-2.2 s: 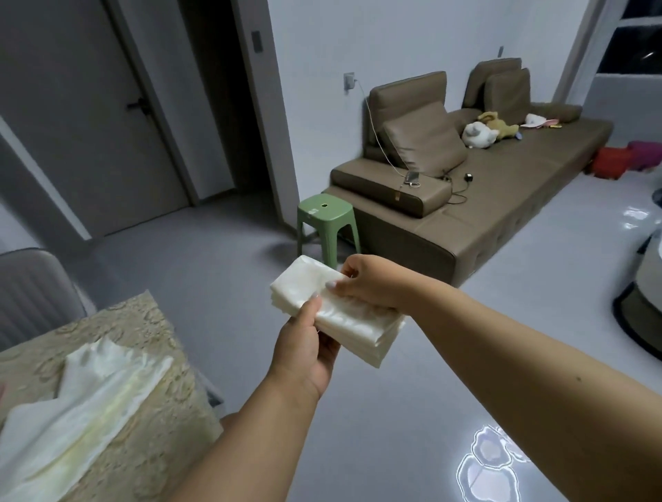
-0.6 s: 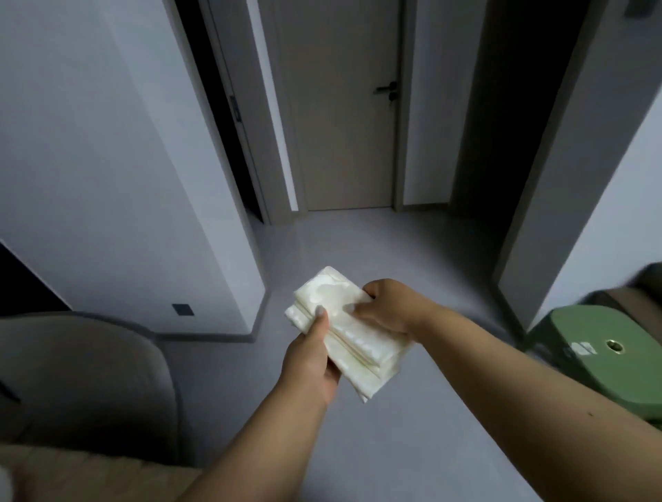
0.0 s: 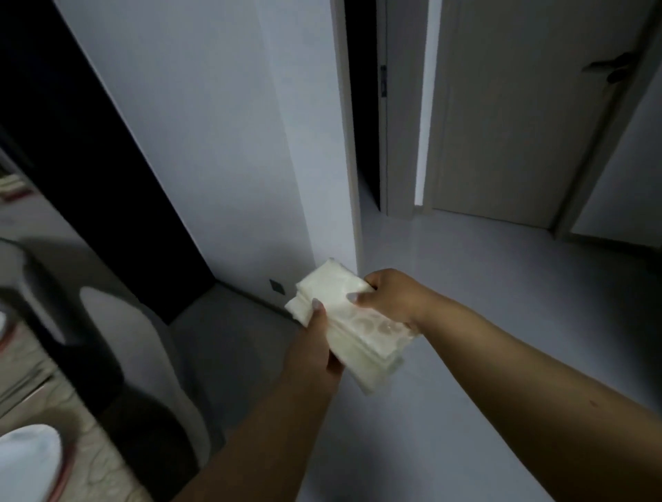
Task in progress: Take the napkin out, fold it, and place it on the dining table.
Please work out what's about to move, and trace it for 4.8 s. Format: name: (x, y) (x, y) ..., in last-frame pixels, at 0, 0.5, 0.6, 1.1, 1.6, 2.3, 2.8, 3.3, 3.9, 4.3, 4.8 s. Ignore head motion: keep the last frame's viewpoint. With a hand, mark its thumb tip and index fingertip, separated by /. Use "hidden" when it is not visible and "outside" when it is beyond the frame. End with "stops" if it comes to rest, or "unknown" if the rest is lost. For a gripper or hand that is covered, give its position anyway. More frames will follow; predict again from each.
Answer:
folded cream napkin: (352, 309) (260, 222) (241, 219) (160, 211) (32, 268) outside outside outside stops
folded cream napkin: (339, 346) (248, 255) (232, 252) (160, 233) (43, 293) outside outside outside outside outside outside
left hand: (322, 298)/(338, 304) (229, 230)/(240, 237) (212, 228)/(223, 237) (134, 212)/(152, 222) outside/(23, 290) outside outside outside outside outside outside
right hand: (346, 293)/(357, 304) (254, 213)/(260, 218) (237, 211)/(244, 216) (156, 211)/(156, 213) (19, 271)/(11, 278) outside outside outside outside outside outside

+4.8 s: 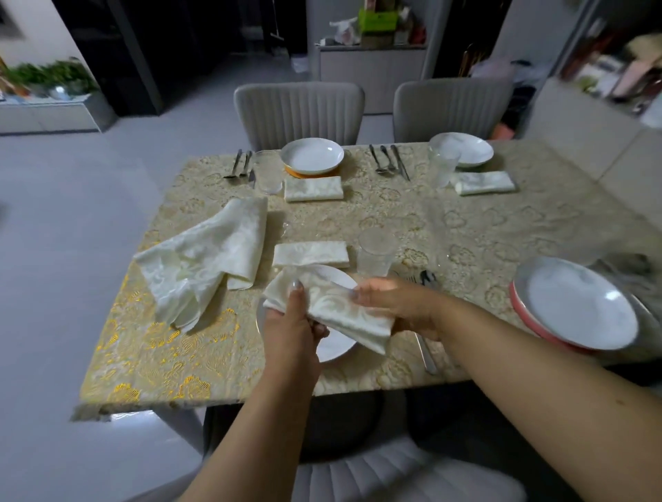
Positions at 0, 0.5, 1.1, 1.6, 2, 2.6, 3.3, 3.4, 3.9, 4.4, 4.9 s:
folded cream napkin: (329, 308) (344, 314) (438, 289) (570, 232) (540, 223) (527, 244) stops
left hand: (299, 283)/(311, 289) (319, 290)/(318, 284) (400, 302)/(403, 298) (534, 241)/(509, 233) (510, 230)/(510, 230) (502, 254)/(496, 251) (487, 255)/(486, 253) (484, 258)/(482, 257) (433, 292)/(432, 295) (382, 321)/(387, 324) (526, 290)/(534, 295)
right hand: (337, 299)/(344, 302) (378, 342)/(379, 289) (489, 279)/(476, 275) (608, 230)/(618, 221) (576, 214)/(561, 225) (544, 238)/(537, 242) (541, 239)/(526, 235) (528, 235)/(515, 241) (464, 237)/(457, 265) (437, 266)/(426, 292) (603, 251)/(592, 246)

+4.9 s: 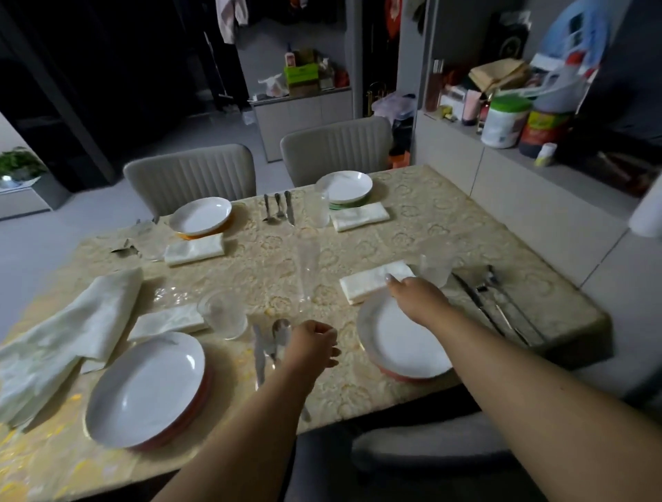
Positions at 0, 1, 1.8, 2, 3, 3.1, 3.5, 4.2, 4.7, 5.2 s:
folded cream napkin: (374, 281) (374, 281) (374, 281) (374, 281) (374, 281) (374, 281) (388, 277) (384, 281) stops
left hand: (332, 332)/(336, 337) (372, 341)/(365, 349) (382, 301)/(368, 292) (417, 280)/(399, 267) (422, 240)/(399, 232) (393, 252)/(384, 246) (391, 275)/(379, 267) (357, 264)/(345, 267) (353, 286)/(340, 302) (355, 287)/(342, 299)
right hand: (402, 281)/(406, 275) (447, 319)/(452, 320) (459, 283)/(470, 295) (479, 275)/(488, 283) (471, 292)/(478, 279) (454, 285)/(466, 264) (432, 280)/(450, 252) stops

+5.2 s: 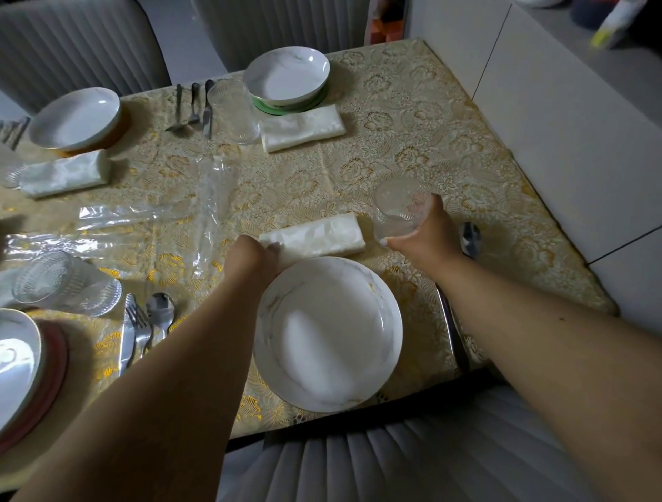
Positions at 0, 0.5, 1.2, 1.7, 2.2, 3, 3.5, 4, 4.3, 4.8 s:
steel table knife: (450, 321) (450, 321) (450, 321) (450, 321) (450, 321) (450, 321) (440, 268) stops
steel fork: (490, 323) (490, 323) (490, 323) (490, 323) (472, 289) (454, 255) (464, 291) stops
steel spoon: (471, 241) (471, 241) (471, 241) (471, 241) (471, 241) (471, 241) (478, 249) (487, 264) (490, 265) (504, 267)
left hand: (275, 242)/(259, 257) (277, 241)/(257, 253) (277, 306)/(257, 321) (288, 311)/(267, 318) (266, 246)/(263, 257) (292, 234)/(291, 234) (448, 301)/(444, 291) (454, 310)/(440, 291) (457, 312)/(444, 290) (458, 314)/(443, 290)
right hand: (378, 239)/(416, 196) (380, 241)/(428, 198) (366, 293)/(386, 284) (386, 292)/(397, 290) (389, 229)/(447, 191) (444, 297)/(454, 297) (492, 277)/(486, 277) (489, 278)/(495, 282) (505, 280)/(504, 280) (520, 279)/(513, 283)

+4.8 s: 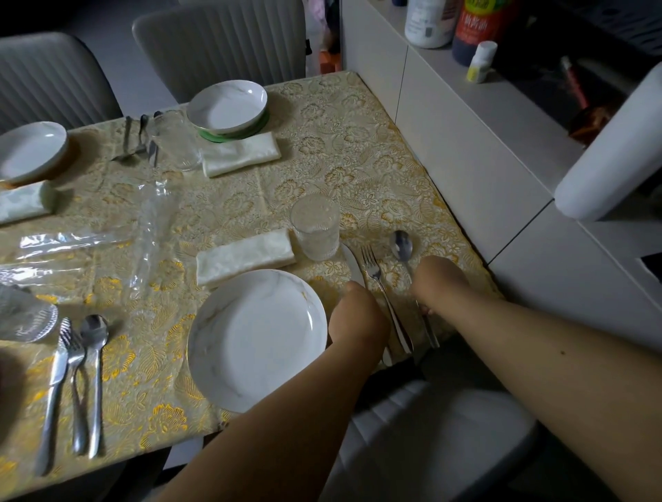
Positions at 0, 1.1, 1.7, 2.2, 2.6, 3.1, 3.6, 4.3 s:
steel fork: (386, 297) (390, 285) (386, 269) (386, 269) hidden hidden hidden hidden
steel spoon: (410, 271) (408, 256) (408, 256) (408, 256) hidden hidden hidden hidden
left hand: (371, 316)/(359, 296) (375, 311)/(363, 296) (249, 305)/(244, 301) (148, 350)/(144, 352) outside outside outside outside
right hand: (427, 281)/(422, 286) (408, 288)/(406, 294) (308, 280)/(323, 281) (159, 297)/(180, 301) outside outside outside outside

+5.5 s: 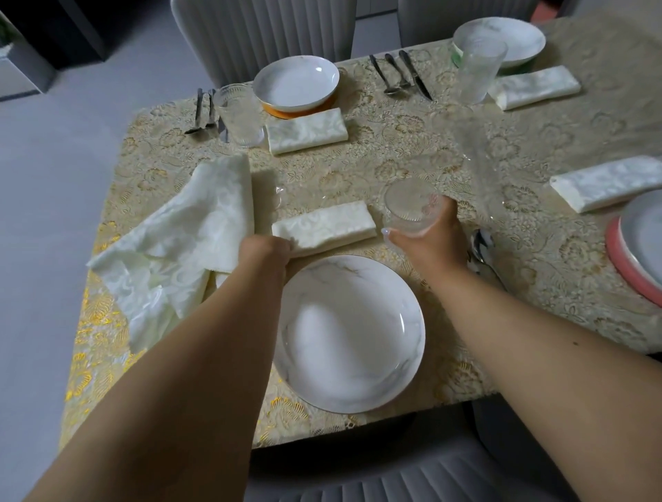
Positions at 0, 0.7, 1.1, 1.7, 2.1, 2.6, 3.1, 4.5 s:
folded cream napkin: (325, 228) (323, 242) stops
steel table knife: (464, 295) (464, 295) (464, 295) (464, 295) (445, 271) (452, 268) (455, 271) (478, 322)
steel fork: hidden hidden hidden (468, 266) (486, 290) (481, 280) (484, 287) (523, 348)
steel spoon: (486, 257) (486, 257) (486, 257) (486, 257) (503, 268) (554, 258) stops
left hand: (303, 240)/(285, 248) (294, 253)/(275, 268) (288, 248)/(269, 267) (432, 264)/(428, 268) (454, 312)/(446, 295) (471, 302)/(457, 294) (467, 306)/(453, 292) (415, 291)/(397, 284)
right hand: (385, 227)/(432, 196) (382, 223)/(429, 191) (442, 238)/(460, 227) (465, 293)/(471, 295) (524, 292)/(519, 289) (498, 294)/(497, 293) (496, 299)/(494, 297) (401, 236)/(430, 174)

